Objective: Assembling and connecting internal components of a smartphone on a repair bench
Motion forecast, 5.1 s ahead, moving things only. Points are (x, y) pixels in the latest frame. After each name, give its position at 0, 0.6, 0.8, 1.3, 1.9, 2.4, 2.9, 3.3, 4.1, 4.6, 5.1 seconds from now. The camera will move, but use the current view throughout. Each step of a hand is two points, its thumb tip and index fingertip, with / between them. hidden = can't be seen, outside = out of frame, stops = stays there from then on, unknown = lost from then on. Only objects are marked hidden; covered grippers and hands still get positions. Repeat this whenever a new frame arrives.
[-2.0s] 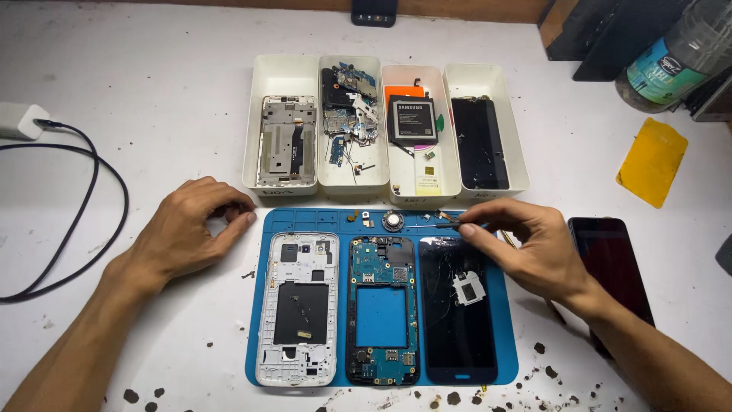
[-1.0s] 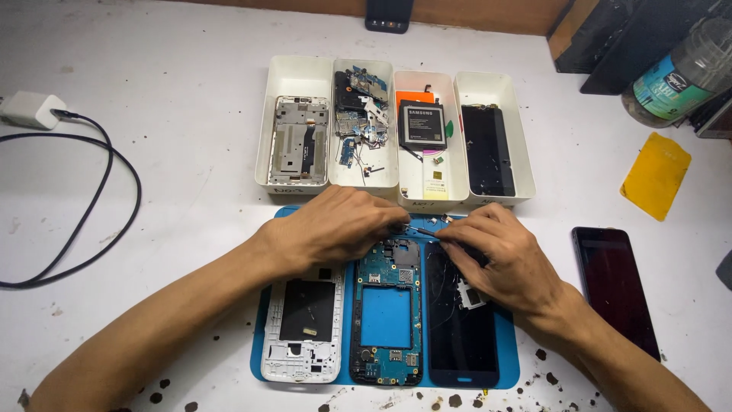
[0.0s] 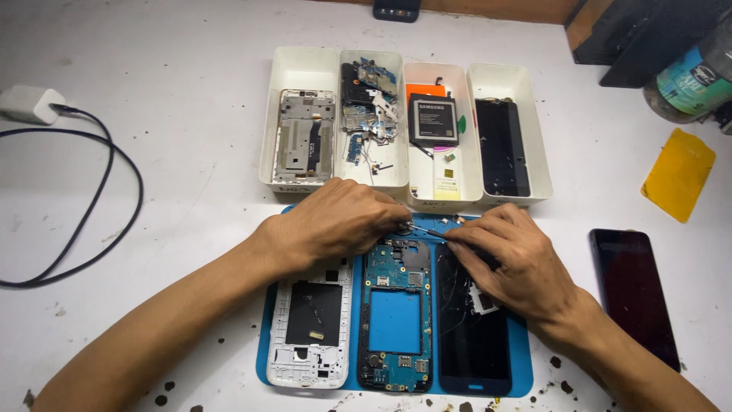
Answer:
left hand: (385, 218)/(402, 224) (388, 213)/(383, 224) (386, 216)/(384, 225) (388, 216)/(386, 222) (386, 218)/(387, 223) (389, 218)/(388, 223) (382, 216)/(387, 222) (388, 217)/(387, 222) (389, 222)/(389, 219) (390, 224)/(397, 213) (389, 223)/(393, 214)
right hand: (453, 242)/(447, 236) (451, 251)/(448, 230) (453, 252)/(450, 232) (453, 254)/(453, 236) (455, 253)/(454, 239) (453, 253)/(454, 237) (458, 253)/(458, 238) (458, 249)/(458, 234) (451, 256)/(449, 240) (456, 257)/(453, 238) (450, 258)/(449, 241)

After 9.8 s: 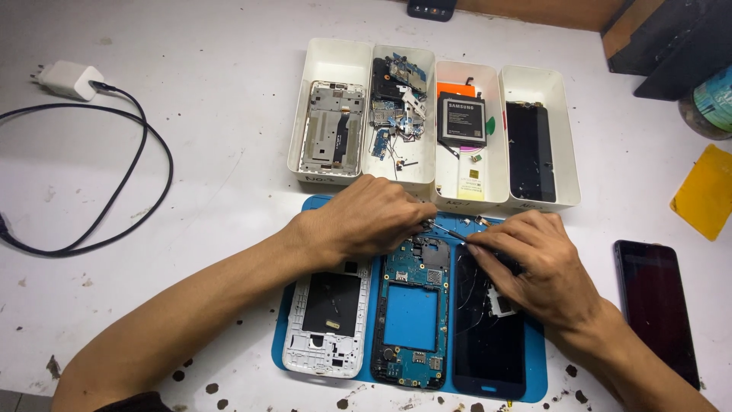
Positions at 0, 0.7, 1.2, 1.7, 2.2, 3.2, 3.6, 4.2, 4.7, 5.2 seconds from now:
small dark-handled precision screwdriver: (457, 235) (462, 233) (465, 233) (518, 244) (493, 244) (476, 231) (474, 232) (443, 223) (431, 223) (430, 222)
left hand: (413, 220)/(411, 218) (418, 222)/(423, 220) (414, 222)/(420, 218) (406, 219)/(412, 223) (412, 218)/(412, 213) (384, 325)/(393, 274) (384, 327)/(393, 274) stops
right hand: (471, 256)/(470, 238) (479, 243)/(476, 237) (480, 240)/(476, 233) (535, 245)/(533, 241) (499, 256)/(500, 238) (480, 241)/(474, 227) (477, 245)/(473, 228) (436, 233)/(430, 221) (426, 234)/(420, 222) (426, 232)/(421, 220)

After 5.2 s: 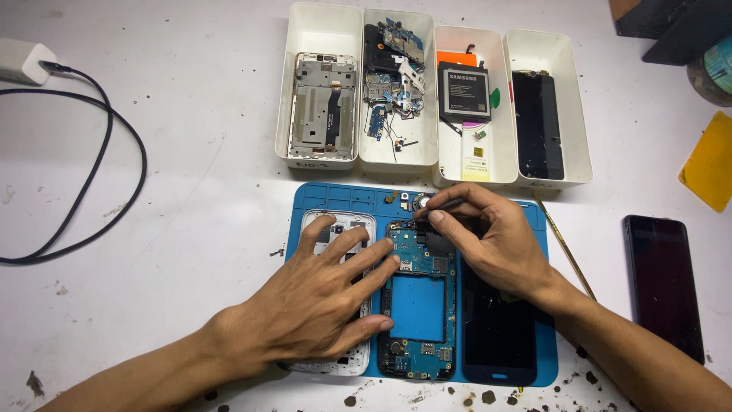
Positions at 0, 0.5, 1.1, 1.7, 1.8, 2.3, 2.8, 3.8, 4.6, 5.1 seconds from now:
small dark-handled precision screwdriver: (436, 207) (437, 208) (437, 208) (436, 211) (435, 211) (430, 213) (417, 217) (413, 219) (405, 222) (402, 221)
left hand: (390, 326)/(396, 263) (390, 326)/(396, 263) (389, 302)/(387, 243) (394, 297)/(391, 238) (395, 297)/(392, 238) (393, 302)/(392, 237) (392, 308)/(390, 237) (392, 309)/(390, 238) (388, 306)/(391, 237) (388, 304)/(390, 237)
right hand: (432, 218)/(426, 205) (433, 219)/(428, 206) (434, 219)/(427, 207) (434, 218)/(428, 209) (433, 220)/(428, 209) (439, 217)/(431, 203) (423, 225)/(420, 206) (419, 227)/(416, 209) (412, 228)/(410, 211) (408, 222)/(408, 210)

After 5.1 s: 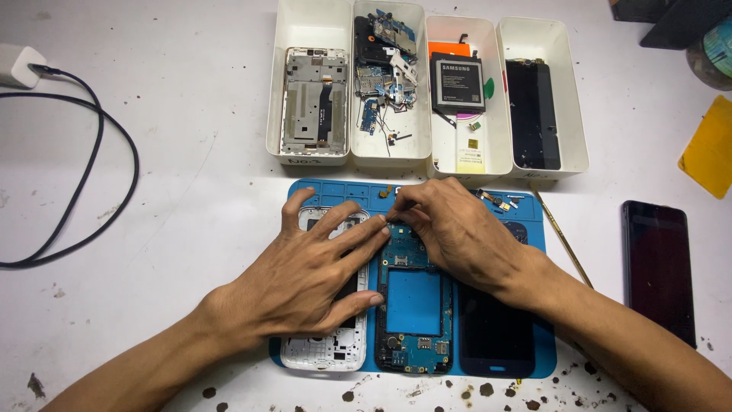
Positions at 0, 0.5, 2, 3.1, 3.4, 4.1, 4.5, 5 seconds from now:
left hand: (382, 299)/(384, 231) (383, 298)/(383, 231) (383, 303)/(384, 228) (383, 309)/(385, 253) stops
right hand: (402, 216)/(401, 204) (397, 220)/(395, 205) (403, 213)/(387, 195) (401, 212)/(394, 200) (397, 216)/(394, 207) (401, 210)/(393, 205) (399, 211)/(396, 201) (401, 212)/(390, 200)

